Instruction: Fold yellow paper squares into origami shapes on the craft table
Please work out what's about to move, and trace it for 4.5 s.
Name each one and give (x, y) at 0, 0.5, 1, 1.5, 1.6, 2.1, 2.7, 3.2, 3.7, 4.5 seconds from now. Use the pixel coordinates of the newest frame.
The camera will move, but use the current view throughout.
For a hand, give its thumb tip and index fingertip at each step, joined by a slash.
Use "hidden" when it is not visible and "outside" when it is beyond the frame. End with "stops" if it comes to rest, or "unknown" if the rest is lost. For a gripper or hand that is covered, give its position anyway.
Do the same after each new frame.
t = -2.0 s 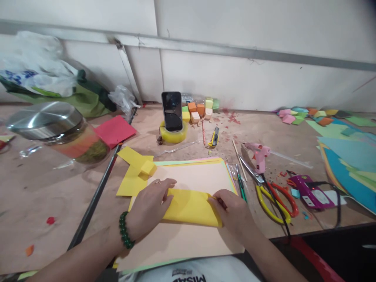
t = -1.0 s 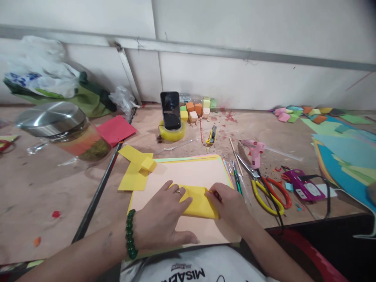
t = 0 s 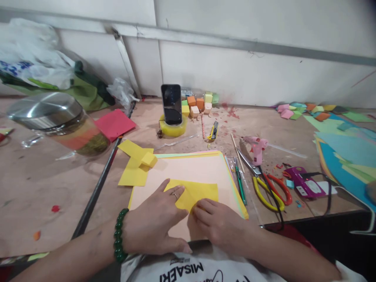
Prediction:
yellow paper square: (192, 195) (192, 197) (189, 197) (191, 197) (190, 197) (191, 200) (189, 201) (185, 203) (185, 205) (182, 191)
left hand: (190, 253)/(179, 222) (188, 256)/(183, 220) (168, 232)/(157, 221) (174, 238)/(171, 213) (167, 235)/(165, 213) (167, 205)/(166, 172) (163, 210)/(174, 202) (162, 212)/(177, 207) (156, 218)/(173, 212) (163, 213)/(184, 201)
right hand: (196, 230)/(197, 227) (217, 228)/(211, 227) (216, 222)/(211, 225) (223, 222)/(215, 224) (231, 219)/(218, 225) (204, 201)/(204, 181) (228, 205)/(220, 211) (208, 212)/(199, 211) (206, 210)/(199, 212) (198, 208)/(191, 204)

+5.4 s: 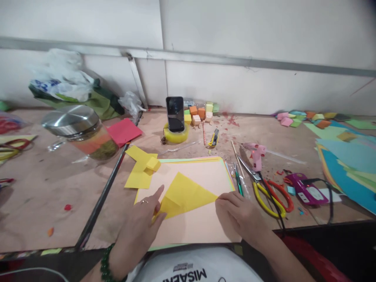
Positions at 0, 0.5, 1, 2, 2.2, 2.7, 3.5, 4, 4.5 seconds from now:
yellow paper square: (186, 197) (191, 207) (189, 201) (187, 191) (188, 191) (188, 191) (187, 205) (194, 204) (198, 194)
left hand: (160, 206)/(166, 187) (175, 235)/(187, 227) (155, 216)/(174, 208) (165, 197)/(164, 195) (177, 212)/(189, 202) (161, 204)/(166, 193) (180, 233)/(186, 222) (154, 219)/(181, 207) (173, 194)/(173, 199)
right hand: (228, 205)/(216, 205) (221, 214)/(210, 216) (225, 219)/(206, 201) (211, 192)/(206, 186) (204, 205)/(196, 204) (223, 206)/(212, 207) (211, 211)/(198, 210) (212, 217)/(206, 214) (215, 206)/(212, 188)

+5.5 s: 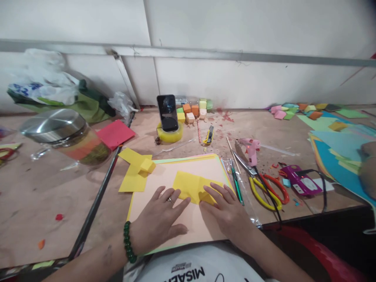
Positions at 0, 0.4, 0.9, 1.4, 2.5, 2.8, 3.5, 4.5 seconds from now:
yellow paper square: (197, 190) (196, 189) (197, 190) (197, 215) (189, 205) (189, 206) (184, 193) (185, 192)
left hand: (187, 228)/(190, 200) (174, 218)/(178, 200) (174, 192)/(176, 168) (172, 224)/(191, 208) (166, 214)/(176, 210) (160, 217)/(174, 212) (159, 203)/(159, 201) (171, 208)/(169, 185)
right hand: (210, 205)/(202, 205) (217, 209)/(210, 211) (230, 209)/(219, 212) (214, 202)/(211, 208) (210, 208)/(202, 206) (211, 206)/(201, 206) (206, 190)/(205, 177) (223, 198)/(213, 198)

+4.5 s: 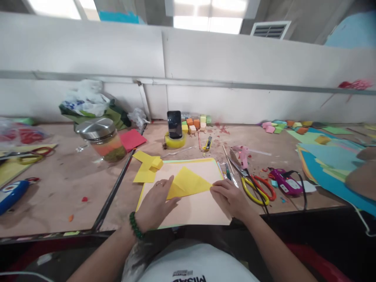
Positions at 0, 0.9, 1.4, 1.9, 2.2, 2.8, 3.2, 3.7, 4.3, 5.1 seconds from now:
left hand: (175, 197)/(174, 179) (184, 220)/(184, 203) (178, 215)/(181, 207) (177, 212)/(180, 204) (176, 211)/(182, 205) (176, 211)/(182, 206) (176, 210)/(183, 206) (176, 212)/(183, 207) (190, 218)/(191, 204) (189, 218)/(190, 207)
right hand: (218, 190)/(210, 191) (204, 205)/(195, 206) (195, 200)/(196, 201) (191, 194)/(197, 195) (190, 192)/(196, 194) (191, 192)/(196, 193) (191, 192)/(196, 194) (192, 191)/(196, 193) (193, 190)/(192, 187) (202, 195)/(197, 182)

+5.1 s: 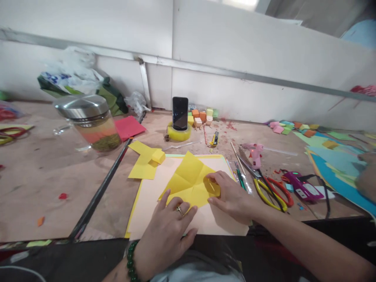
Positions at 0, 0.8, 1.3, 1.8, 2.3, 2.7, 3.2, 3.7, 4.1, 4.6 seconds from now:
left hand: (197, 225)/(199, 211) (198, 232)/(197, 213) (196, 220)/(193, 216) (188, 209)/(192, 215) (190, 218)/(195, 205) (190, 225)/(195, 216) (188, 226)/(195, 218) (188, 227)/(196, 219) (189, 228)/(197, 218) (191, 231)/(200, 222)
right hand: (211, 197)/(206, 181) (205, 216)/(198, 213) (226, 201)/(219, 208) (217, 200)/(210, 199) (201, 219)/(204, 219) (210, 214)/(211, 214) (199, 198)/(207, 196) stops

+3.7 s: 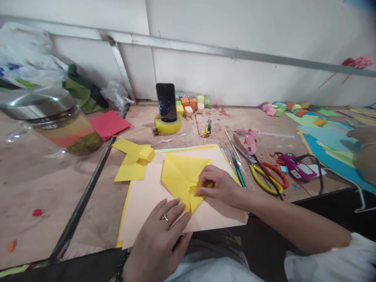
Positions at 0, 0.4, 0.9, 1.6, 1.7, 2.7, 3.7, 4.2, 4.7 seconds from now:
left hand: (184, 227)/(192, 217) (186, 228)/(193, 216) (188, 231)/(197, 219) (185, 229)/(195, 215) (185, 228)/(195, 216) (187, 233)/(196, 218) (194, 230)/(200, 212) (192, 228)/(198, 214) (189, 228)/(198, 215)
right hand: (195, 192)/(202, 190) (194, 193)/(203, 190) (194, 190)/(203, 190) (195, 190)/(203, 190) (195, 190)/(204, 190) (195, 190)/(204, 190) (199, 185)/(200, 181) (206, 192)/(199, 171) (206, 180)/(206, 180)

